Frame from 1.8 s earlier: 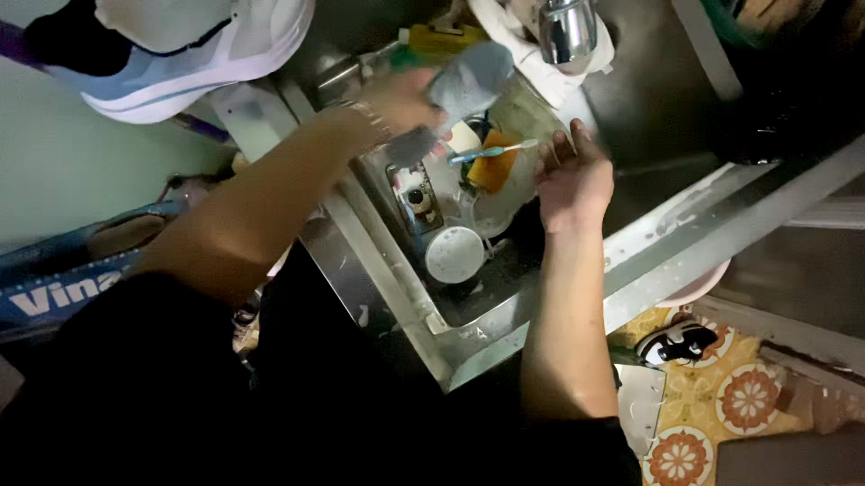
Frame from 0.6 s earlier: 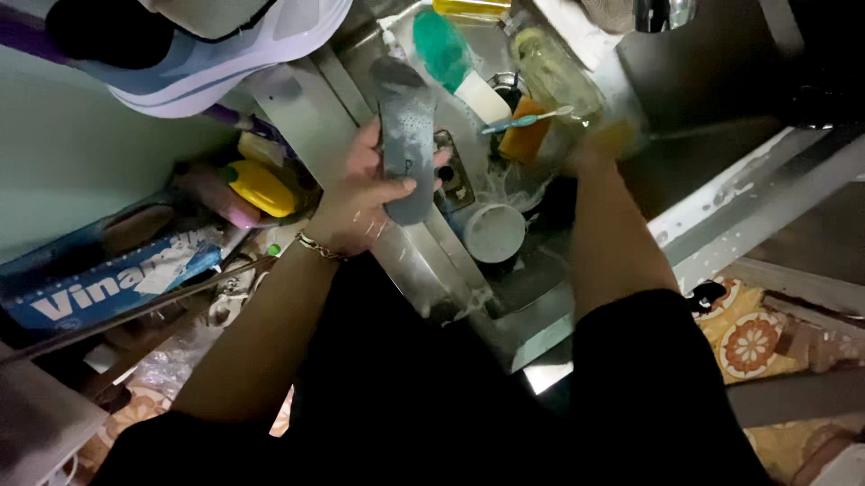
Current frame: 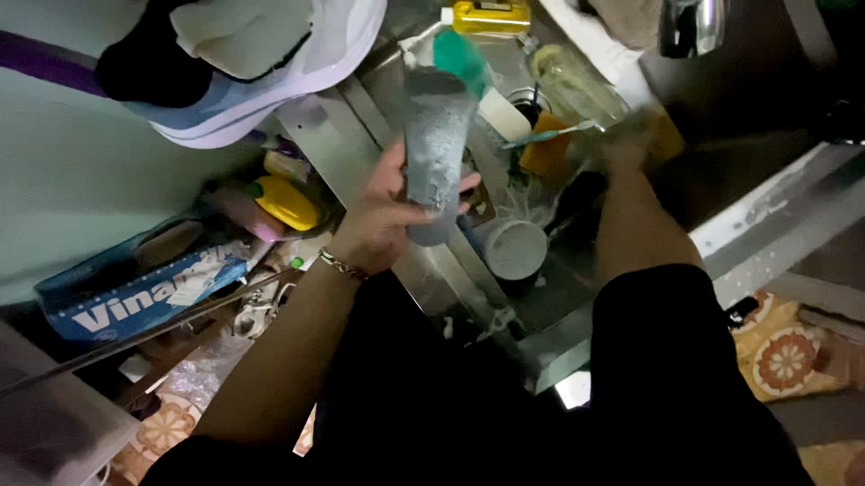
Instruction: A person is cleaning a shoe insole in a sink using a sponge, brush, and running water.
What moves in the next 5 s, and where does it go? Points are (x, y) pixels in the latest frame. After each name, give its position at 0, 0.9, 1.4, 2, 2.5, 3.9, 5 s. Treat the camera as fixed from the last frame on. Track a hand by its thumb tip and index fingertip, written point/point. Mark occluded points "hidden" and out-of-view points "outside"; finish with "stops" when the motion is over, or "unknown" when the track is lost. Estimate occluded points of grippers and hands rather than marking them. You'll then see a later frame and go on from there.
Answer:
grey insole with green and white underside: (435, 155) (442, 176) (424, 170) (461, 232) (578, 349) (566, 331) (580, 330)
yellow scrub brush: (660, 135) (613, 148) (577, 158) (625, 219) (685, 295) (621, 282) (648, 290)
left hand: (442, 221)/(437, 130) (454, 176)/(459, 154) (428, 191)/(412, 104) (431, 287)/(448, 212) (552, 375)/(568, 311) (550, 380)/(584, 357) (552, 383)/(581, 358)
right hand: (602, 143)/(621, 129) (634, 121)/(648, 120) (543, 197)/(549, 188) (497, 255)/(496, 252) (670, 302)/(702, 270) (601, 310)/(605, 293) (615, 310)/(622, 288)

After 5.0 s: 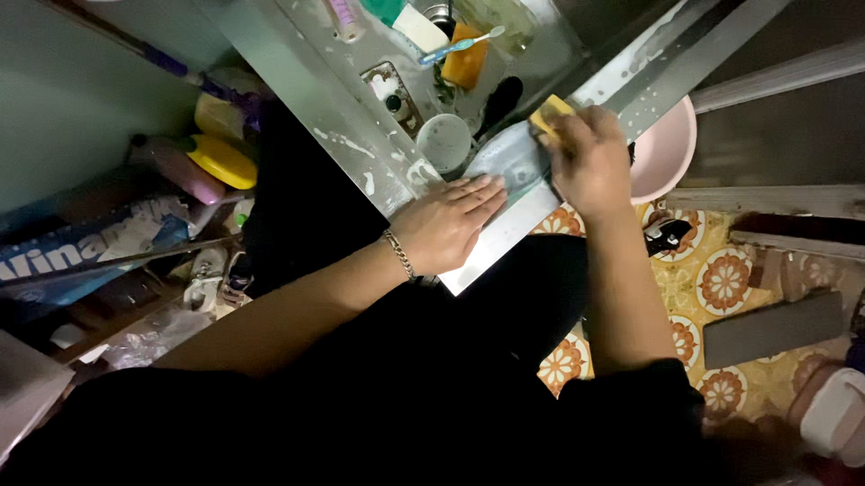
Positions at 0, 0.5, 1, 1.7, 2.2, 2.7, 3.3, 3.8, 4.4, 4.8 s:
yellow scrub brush: (554, 120) (548, 136) (507, 174) (552, 111) (507, 140) (475, 166) (470, 166) (473, 158) (478, 148) (505, 138)
left hand: (482, 224)/(505, 196) (483, 221)/(491, 196) (483, 219)/(496, 197) (480, 220)/(491, 198) (476, 221)/(484, 198) (477, 220)/(480, 205) stops
right hand: (531, 150)/(532, 123) (535, 159)/(534, 141) (512, 189)/(504, 161) (525, 142)/(531, 124) (499, 153)/(502, 137) (482, 178)/(482, 158) (474, 174)/(472, 151) (474, 171)/(483, 161) (483, 163)/(489, 147) (499, 148)/(503, 136)

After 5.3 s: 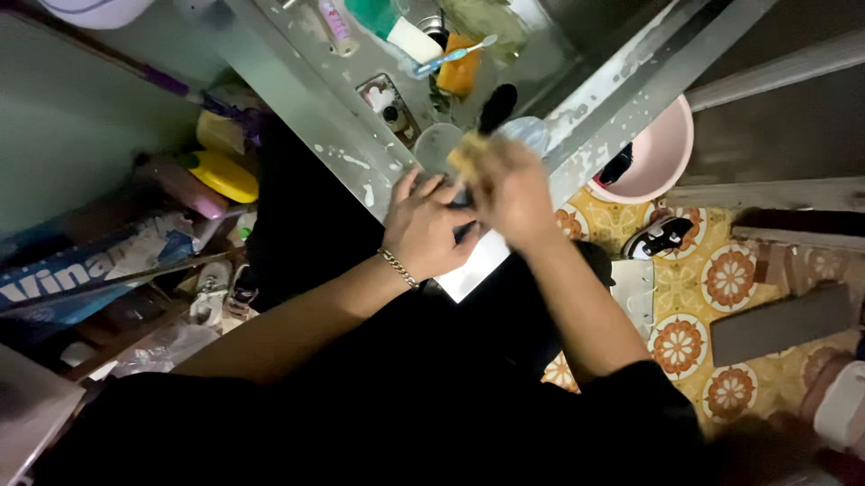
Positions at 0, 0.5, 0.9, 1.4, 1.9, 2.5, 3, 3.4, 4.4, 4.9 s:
grey insole with green and white underside: (489, 162) (491, 170) (485, 161) (370, 130) (379, 139) (499, 139) (508, 182) (489, 185) (487, 185) (480, 185)
yellow scrub brush: (470, 157) (544, 124) (612, 105) (542, 103) (482, 102) (562, 125) (590, 118) (534, 151) (535, 136) (508, 148)
left hand: (475, 224)/(478, 216) (475, 223)/(486, 209) (463, 213)/(479, 181) (380, 177)/(349, 97) (394, 171)/(356, 100) (452, 172)/(460, 74) (476, 227)/(497, 143) (485, 229)/(486, 192) (477, 233)/(495, 208) (472, 233)/(485, 216)
right hand: (473, 166)/(478, 152) (520, 148)/(523, 132) (582, 107)/(587, 90) (431, 163)/(441, 164) (477, 121)/(479, 107) (515, 171)/(538, 112) (567, 171)/(557, 121) (534, 162)/(548, 133) (527, 169)/(527, 155) (507, 167)/(507, 162)

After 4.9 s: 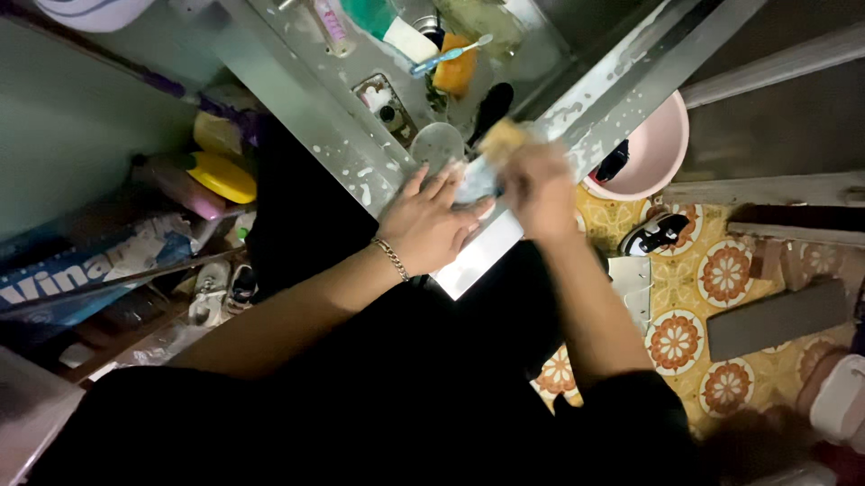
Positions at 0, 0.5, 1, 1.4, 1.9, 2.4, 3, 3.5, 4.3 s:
grey insole with green and white underside: (477, 180) (474, 182) (480, 179) (481, 182) (479, 178) (468, 184) (467, 182) (474, 174) (435, 49)
yellow scrub brush: (504, 143) (475, 164) (528, 127) (501, 153) (511, 131) (514, 137) (522, 138) (523, 147) (552, 114)
left hand: (469, 227)/(482, 211) (467, 227)/(483, 213) (472, 227)/(488, 212) (472, 228)/(489, 210) (479, 224)/(492, 205) (467, 225)/(489, 216) (460, 228)/(490, 214) (468, 227)/(487, 217) (404, 36)/(401, 37)
right hand: (504, 162)/(503, 157) (486, 174)/(487, 162) (521, 160)/(519, 156) (516, 166)/(513, 152) (503, 160)/(506, 156) (500, 166)/(495, 155) (514, 174)/(509, 161) (525, 167)/(511, 161) (541, 129)/(547, 108)

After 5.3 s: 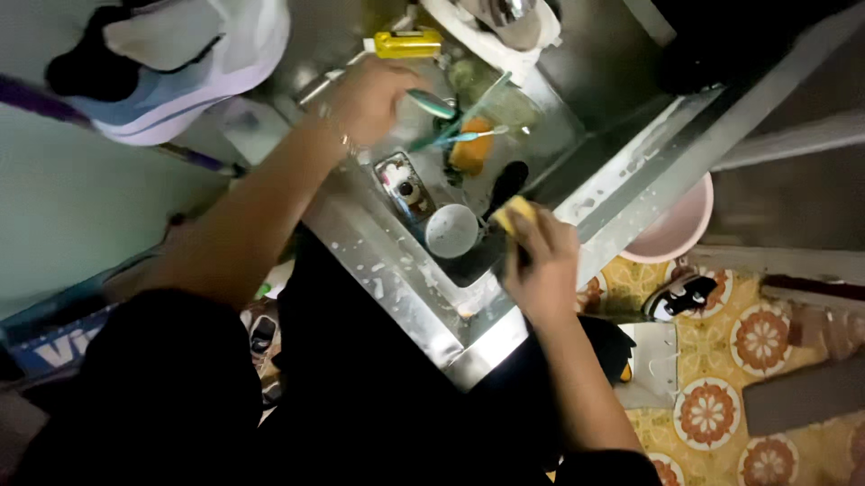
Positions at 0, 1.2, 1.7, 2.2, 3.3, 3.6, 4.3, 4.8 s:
grey insole with green and white underside: (424, 100) (512, 268) (506, 251) (498, 273) (495, 282) (492, 293) (482, 290) (494, 284)
yellow scrub brush: (516, 219) (602, 193) (502, 267) (540, 241) (566, 243) (523, 259) (499, 258) (540, 234)
left hand: (392, 99)/(429, 90) (469, 320)/(519, 296) (472, 324)/(509, 301) (460, 334)/(497, 315) (452, 356)/(492, 325) (445, 352)/(496, 328) stops
right hand: (513, 240)/(507, 209) (605, 204)/(610, 179) (511, 278)/(506, 266) (536, 271)/(537, 266) (559, 257)/(562, 247) (512, 276)/(510, 262) (497, 274)/(493, 266) (527, 257)/(521, 249)

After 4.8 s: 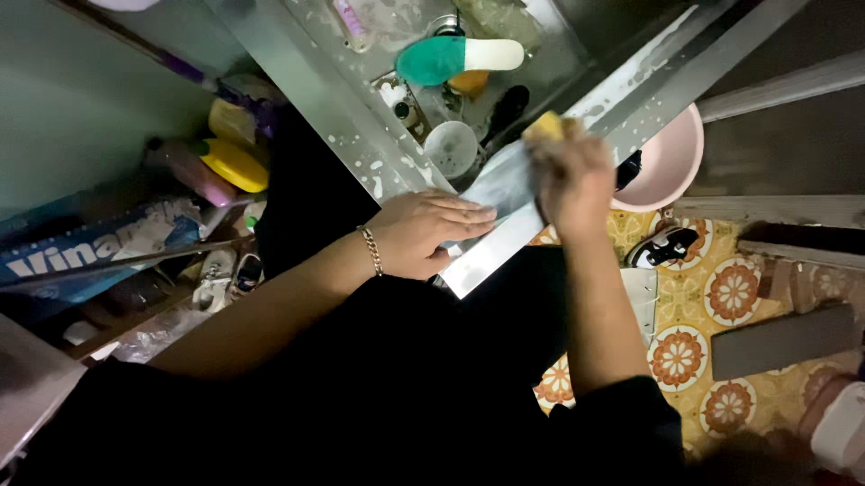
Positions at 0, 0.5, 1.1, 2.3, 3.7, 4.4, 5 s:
grey insole with green and white underside: (496, 186) (500, 180) (499, 178) (491, 187) (491, 186) (488, 186) (410, 131)
yellow scrub brush: (546, 132) (479, 174) (474, 178) (526, 144) (522, 159) (537, 162) (516, 134)
left hand: (445, 249)/(495, 227) (443, 249)/(490, 226) (443, 246)/(488, 225) (444, 245)/(491, 222) (446, 245)/(488, 225) (465, 240)/(465, 213) (404, 175)/(401, 132)
right hand: (531, 158)/(526, 148) (491, 189)/(489, 179) (483, 188)/(478, 183) (514, 184)/(510, 178) (511, 182)/(512, 183) (530, 181)/(529, 178) (510, 161)/(515, 124)

